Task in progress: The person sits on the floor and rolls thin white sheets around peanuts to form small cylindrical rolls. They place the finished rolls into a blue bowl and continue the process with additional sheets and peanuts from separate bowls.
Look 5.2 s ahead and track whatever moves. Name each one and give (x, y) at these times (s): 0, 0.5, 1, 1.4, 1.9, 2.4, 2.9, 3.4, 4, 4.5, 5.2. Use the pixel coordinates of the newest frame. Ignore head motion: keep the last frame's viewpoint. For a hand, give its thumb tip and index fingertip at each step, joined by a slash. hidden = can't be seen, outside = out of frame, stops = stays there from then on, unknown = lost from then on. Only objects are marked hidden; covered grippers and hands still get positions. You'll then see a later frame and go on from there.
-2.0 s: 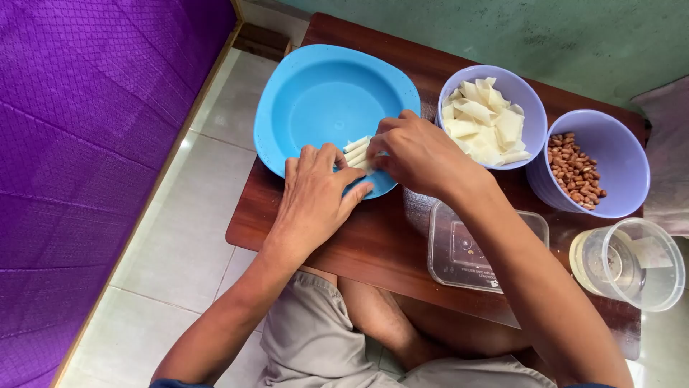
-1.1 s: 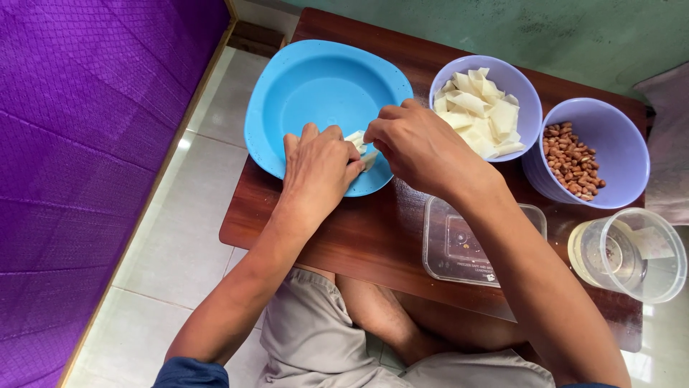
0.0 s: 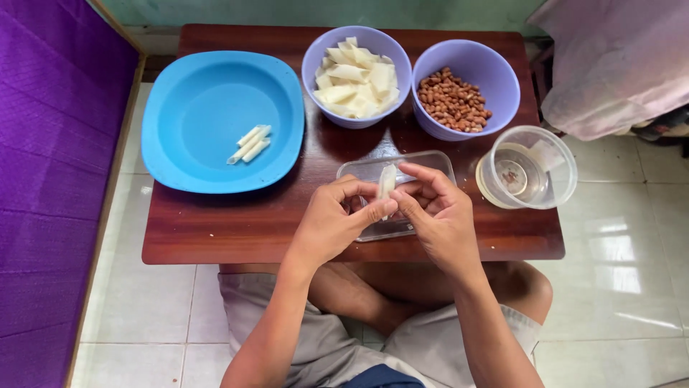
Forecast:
thin white wrapper sheet: (386, 185) (403, 197) (403, 194) (402, 192) (406, 189) (402, 189) (409, 185) (411, 185) (405, 184) stops
left hand: (392, 209)/(387, 199) (397, 196)/(394, 212) (374, 192)/(383, 178) (384, 183)/(386, 180) (386, 174)/(389, 174) (382, 175)/(382, 179) (410, 199)/(404, 201) (409, 201)/(405, 203) (402, 206)/(400, 200) (400, 201)/(397, 200) (399, 201)/(395, 192)
right hand: (395, 193)/(400, 163) (413, 207)/(403, 197) (417, 211)/(412, 196) (412, 210)/(410, 207) (412, 209)/(411, 208) (415, 207)/(410, 204) (417, 204)/(413, 203) (417, 202)/(415, 201) (410, 200)/(411, 197) stops

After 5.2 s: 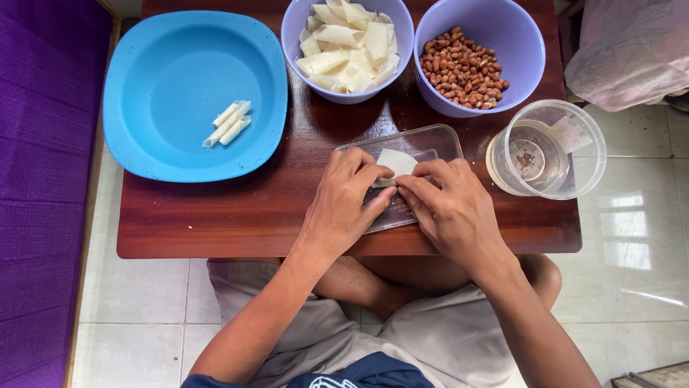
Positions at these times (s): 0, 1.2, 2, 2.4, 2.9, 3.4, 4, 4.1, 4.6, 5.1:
thin white wrapper sheet: (395, 167) (393, 167) (389, 167) (391, 174) (394, 172) (384, 172) (391, 172) (391, 173) (377, 192) (335, 203)
left hand: (393, 189)/(388, 179) (389, 186)/(387, 182) (387, 181)/(384, 174) (392, 185)/(382, 184) (388, 182)/(384, 180) (370, 164)/(374, 156) (386, 193)/(383, 187) (385, 194)/(382, 188) (369, 204)/(365, 195) (317, 219)/(307, 210)
right hand: (404, 184)/(401, 182) (399, 179)/(397, 177) (395, 175)/(395, 172) (397, 177)/(397, 175) (396, 176)/(394, 174) (392, 172)/(389, 172) (392, 186)/(383, 185) (393, 187)/(383, 190) (380, 197)/(375, 195) (325, 215)/(319, 214)

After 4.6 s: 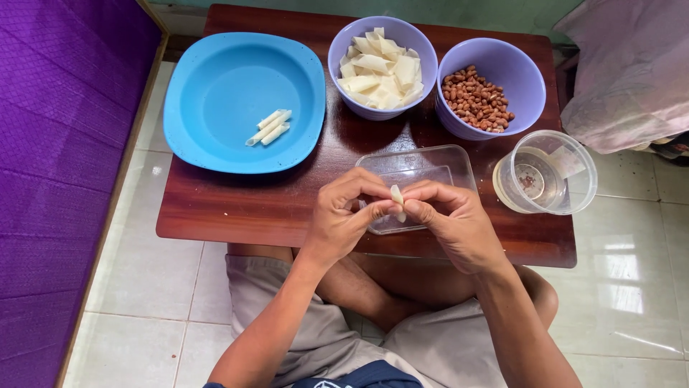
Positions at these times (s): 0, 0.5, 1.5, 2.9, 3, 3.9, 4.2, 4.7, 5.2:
thin white wrapper sheet: (398, 202) (361, 207) (264, 132) (285, 146) stops
clear rectangular plastic lid: (416, 189) (416, 189) (416, 189) (416, 189) (416, 189) (424, 200) (419, 203) stops
left hand: (399, 205)/(396, 198) (354, 214)/(346, 206) (204, 121)/(206, 114) (236, 110)/(242, 96) (235, 112)/(236, 94) (376, 189)/(401, 165) (368, 194)/(402, 173) (453, 143)/(463, 123) (444, 113)/(467, 119)
right hand: (406, 203)/(401, 201) (361, 211)/(355, 210) (262, 120)/(271, 123) (285, 118)/(286, 123) (305, 134)/(300, 126) (431, 206)/(431, 194) (441, 202)/(435, 194) (467, 134)/(469, 94) (462, 129)/(459, 109)

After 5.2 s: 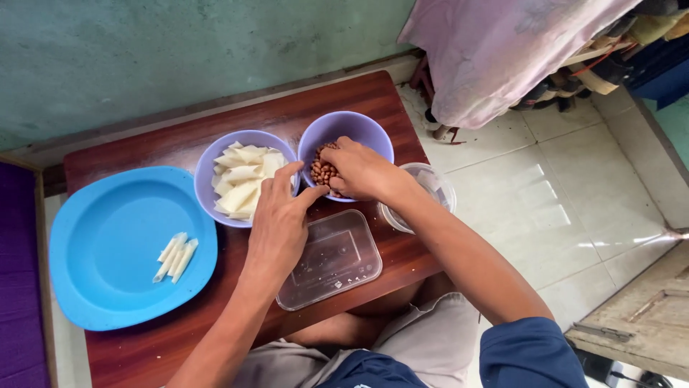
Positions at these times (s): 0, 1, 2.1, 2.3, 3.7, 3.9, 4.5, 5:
thin white wrapper sheet: hidden hidden hidden (244, 217) (325, 261) (328, 264) (328, 276) (327, 272)
left hand: (303, 197)/(325, 192) (312, 175)/(337, 163) (196, 213)/(210, 200) (190, 220)/(202, 207) (316, 254)/(322, 263) (318, 256)/(326, 254) (325, 267)/(328, 267) (315, 261)/(326, 262)
right hand: (336, 182)/(327, 163) (339, 192)/(332, 167) (248, 231)/(248, 222) (245, 225)/(249, 221) (337, 258)/(331, 245) (329, 266)/(329, 236) (327, 269)/(323, 261) (335, 259)/(329, 264)

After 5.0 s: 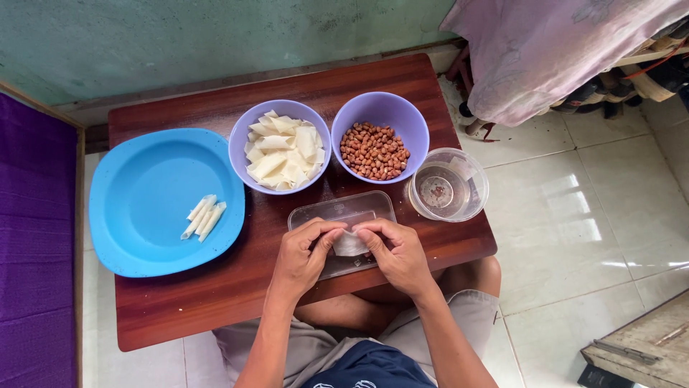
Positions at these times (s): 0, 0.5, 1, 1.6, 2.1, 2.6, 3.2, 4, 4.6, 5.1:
thin white wrapper sheet: (350, 241) (352, 242) (352, 241) (349, 240) (346, 257) (344, 255) (333, 236) (341, 241) stops
left hand: (340, 229)/(351, 231) (342, 235)/(345, 233) (352, 239)/(355, 234) (348, 243)/(354, 239) (343, 253)/(335, 216) (343, 252)/(340, 246) (313, 239)/(320, 233) (315, 230)/(321, 222) (349, 152)/(360, 143) (348, 152)/(360, 146)
right hand: (360, 230)/(353, 234) (355, 237)/(353, 238) (358, 237)/(357, 236) (359, 233)/(358, 230) (350, 251)/(353, 241) (351, 254)/(350, 233) (343, 242)/(344, 237) (381, 212)/(370, 205) (389, 143)/(378, 130) (381, 150)/(374, 142)

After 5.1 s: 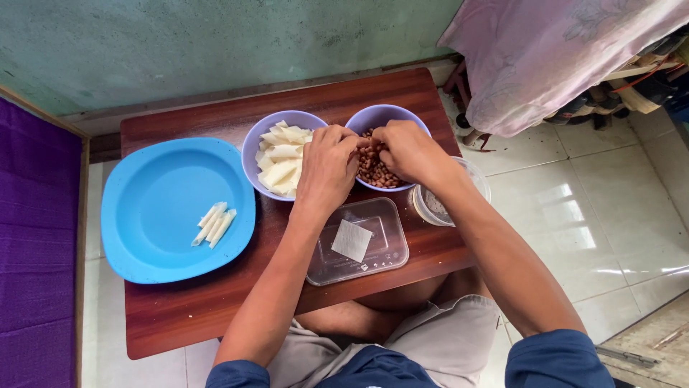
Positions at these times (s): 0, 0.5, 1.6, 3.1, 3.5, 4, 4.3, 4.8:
left hand: (355, 155)/(366, 149) (354, 156)/(366, 147) (354, 155)/(362, 131) (353, 157)/(364, 133) (353, 158)/(363, 134) (353, 157)/(363, 134) (354, 159)/(364, 136) (366, 146)/(369, 139)
right hand: (385, 154)/(378, 146) (379, 167)/(376, 148) (387, 147)/(383, 143) (398, 154)/(387, 143) (399, 147)/(390, 151) (391, 147)/(384, 145) (394, 145)/(386, 142) (386, 148)/(384, 150)

